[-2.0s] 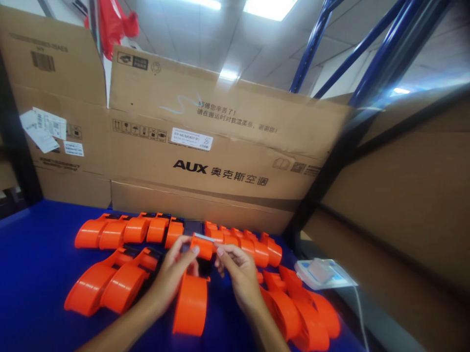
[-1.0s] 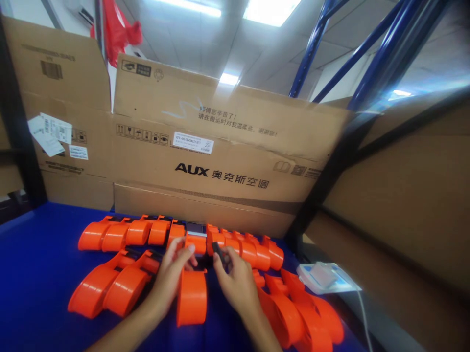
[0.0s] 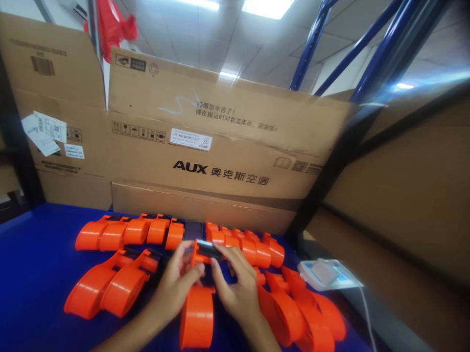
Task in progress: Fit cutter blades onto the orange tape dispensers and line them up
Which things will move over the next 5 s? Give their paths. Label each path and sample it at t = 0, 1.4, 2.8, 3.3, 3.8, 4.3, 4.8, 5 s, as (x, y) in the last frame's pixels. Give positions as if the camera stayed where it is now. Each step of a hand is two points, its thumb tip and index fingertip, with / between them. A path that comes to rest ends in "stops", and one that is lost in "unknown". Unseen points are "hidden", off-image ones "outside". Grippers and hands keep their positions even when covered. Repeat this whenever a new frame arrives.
orange tape dispenser: (198, 305) (187, 292) (195, 301) (195, 305) (193, 305) (210, 313) (189, 307) (185, 292)
metal cutter blade: (205, 242) (192, 232) (198, 240) (200, 242) (201, 241) hidden hidden hidden
black blade clip: (210, 251) (192, 239) (198, 247) (200, 250) (200, 249) hidden hidden hidden
blue plastic plate: hidden hidden (215, 253) (213, 262) (216, 263) (218, 264) (193, 252) (181, 239)
left hand: (204, 263)/(198, 244) (193, 251)/(188, 246) (200, 253)/(198, 245) (202, 256)/(200, 248) (202, 256)/(198, 243) (214, 280)/(214, 247) (196, 250)/(200, 243) (182, 236)/(197, 243)
right hand: (216, 259)/(213, 242) (214, 271)/(216, 265) (213, 256)/(215, 257) (213, 262)/(218, 272) (219, 261)/(222, 266) (223, 255)/(219, 244) (219, 256)/(213, 260) (216, 291)/(217, 289)

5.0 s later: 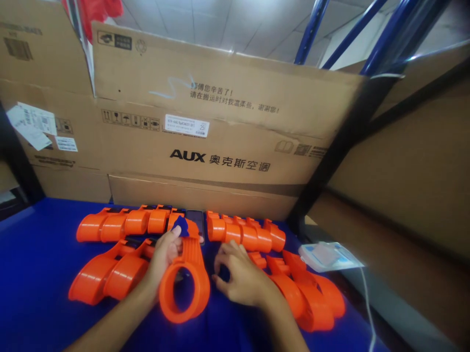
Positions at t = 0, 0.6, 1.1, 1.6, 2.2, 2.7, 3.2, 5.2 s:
orange tape dispenser: (186, 278) (189, 283) (189, 287) (199, 275) (210, 263) (205, 256) (193, 239) hidden
blue plastic plate: (181, 227) (187, 232) (188, 234) (191, 236) (193, 239) (192, 239) hidden hidden
blue plastic flap: hidden hidden hidden (212, 236) (213, 238) (213, 239) (209, 250) hidden
left hand: (181, 224)/(197, 231) (189, 231)/(197, 229) (189, 231)/(201, 230) unknown
right hand: (217, 276)/(218, 273) (214, 253)/(218, 260) (231, 235)/(218, 233) (217, 241)/(214, 225) (217, 247)/(214, 231) (212, 250)/(215, 226) (205, 260)/(211, 230) (221, 241)/(222, 216)

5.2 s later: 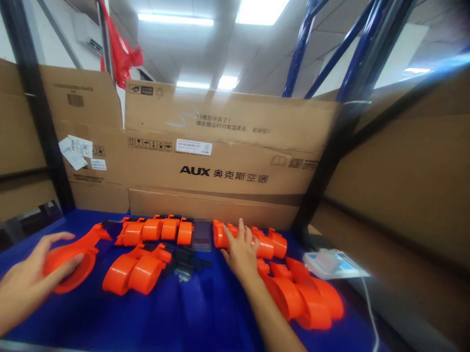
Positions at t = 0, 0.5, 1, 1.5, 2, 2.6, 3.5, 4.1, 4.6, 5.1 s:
orange tape dispenser: (220, 235) (219, 235) (220, 228) (207, 230) (192, 223) (196, 225) (198, 229) (199, 232) (200, 242) (199, 274)
metal cutter blade: hidden hidden hidden hidden hidden hidden hidden (208, 259) (218, 244) (231, 231)
right hand: (226, 248)/(226, 224) (221, 245)/(224, 228) (220, 239)/(226, 224) (211, 252)/(220, 232) (191, 286)/(194, 278) (186, 281)/(184, 284) (202, 271)/(198, 274) (206, 255)/(206, 254) (222, 239)/(225, 234) (238, 232)/(243, 227)

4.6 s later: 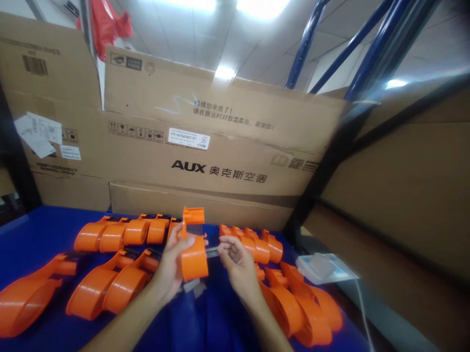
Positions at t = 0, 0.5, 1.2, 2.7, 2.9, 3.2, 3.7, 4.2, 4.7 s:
orange tape dispenser: (193, 251) (191, 290) (199, 291) (178, 268) (179, 268) (186, 279) (196, 287) (199, 297) (184, 271)
metal cutter blade: (213, 251) (228, 237) (226, 240) (188, 221) (188, 222) (197, 227) (201, 233) (209, 240) (189, 221)
black blade clip: hidden hidden hidden hidden hidden (208, 269) (219, 240) (213, 246) (189, 227)
left hand: (194, 236)/(191, 228) (199, 243)/(198, 240) (199, 242)/(197, 241) (181, 229)/(183, 241) (182, 230)/(182, 241) (192, 236)/(189, 244) (203, 248)/(198, 238) (210, 257)/(205, 242) (192, 234)/(185, 239)
right hand: (218, 246)/(221, 239) (237, 240)/(242, 233) (235, 241)/(239, 238) (206, 285)/(204, 280) (205, 273)/(202, 269) (204, 269)/(203, 271) (225, 248)/(227, 237) (220, 253)/(218, 239) (210, 276)/(212, 279)

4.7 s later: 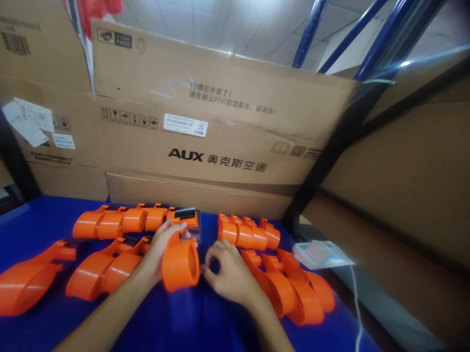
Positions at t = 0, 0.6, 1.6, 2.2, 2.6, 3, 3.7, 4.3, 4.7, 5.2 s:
orange tape dispenser: (181, 257) (183, 262) (194, 281) (195, 285) (195, 287) (194, 288) (193, 290) (202, 299) (192, 299) (186, 272)
metal cutter blade: (185, 209) (188, 211) (201, 226) (201, 228) (202, 229) (202, 229) (203, 228) hidden hidden hidden
black blade clip: (185, 215) (188, 217) (200, 233) (201, 235) (202, 237) (202, 236) (201, 235) (212, 240) hidden hidden
blue plastic plate: hidden hidden (217, 239) (216, 248) (213, 248) (215, 248) (223, 251) (214, 252) (205, 247) (185, 222)
left hand: (188, 222)/(182, 227) (190, 226)/(183, 227) (204, 237)/(200, 233) (206, 240)/(202, 233) (207, 242)/(203, 232) (207, 242)/(204, 236) (206, 242)/(202, 236) (217, 260)/(218, 239) (208, 245)/(212, 241) (187, 221)/(197, 222)
right hand: (207, 262)/(209, 265) (209, 251)/(207, 254) (223, 232)/(228, 229) (214, 243)/(221, 254) (212, 248)/(220, 257) (215, 249)/(218, 256) (230, 241)/(228, 230) (219, 242)/(221, 233) (221, 239)/(216, 236) (212, 281)/(206, 280)

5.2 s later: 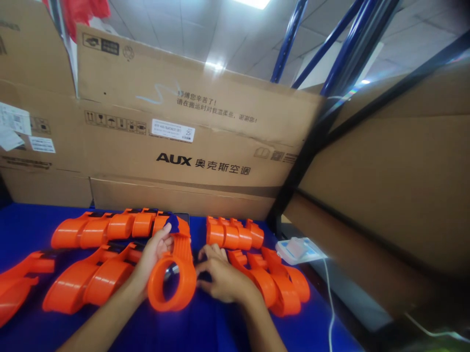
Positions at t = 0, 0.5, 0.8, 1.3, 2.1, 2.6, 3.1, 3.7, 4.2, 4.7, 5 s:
orange tape dispenser: (173, 274) (176, 281) (177, 294) (174, 287) (204, 279) (199, 262) (198, 262) (182, 239) (182, 240) (180, 238) (180, 236)
blue plastic plate: (173, 224) (180, 230) (191, 242) (180, 230) (191, 242) (185, 237) (184, 238) hidden hidden hidden hidden
blue plastic flap: hidden hidden hidden (203, 240) (213, 231) (201, 233) (199, 237) (198, 247) (197, 251) (195, 250) (195, 246)
left hand: (174, 223)/(185, 224) (181, 229)/(192, 233) (192, 240)/(201, 241) (181, 226)/(194, 229) (192, 244)/(194, 233) (185, 236)/(185, 227) (187, 239)/(185, 225) (181, 240)/(182, 219) (186, 240)/(180, 225) (185, 237)/(178, 225) (181, 236)/(181, 220)
right hand: (200, 281)/(194, 280) (210, 248)/(209, 253) (216, 232)/(216, 233) (208, 244)/(207, 230) (215, 236)/(214, 225) (206, 241)/(203, 227) (203, 243)/(201, 229) (194, 257)/(203, 225) (192, 260)/(197, 231) (190, 261)/(196, 230) (196, 254)/(202, 225)

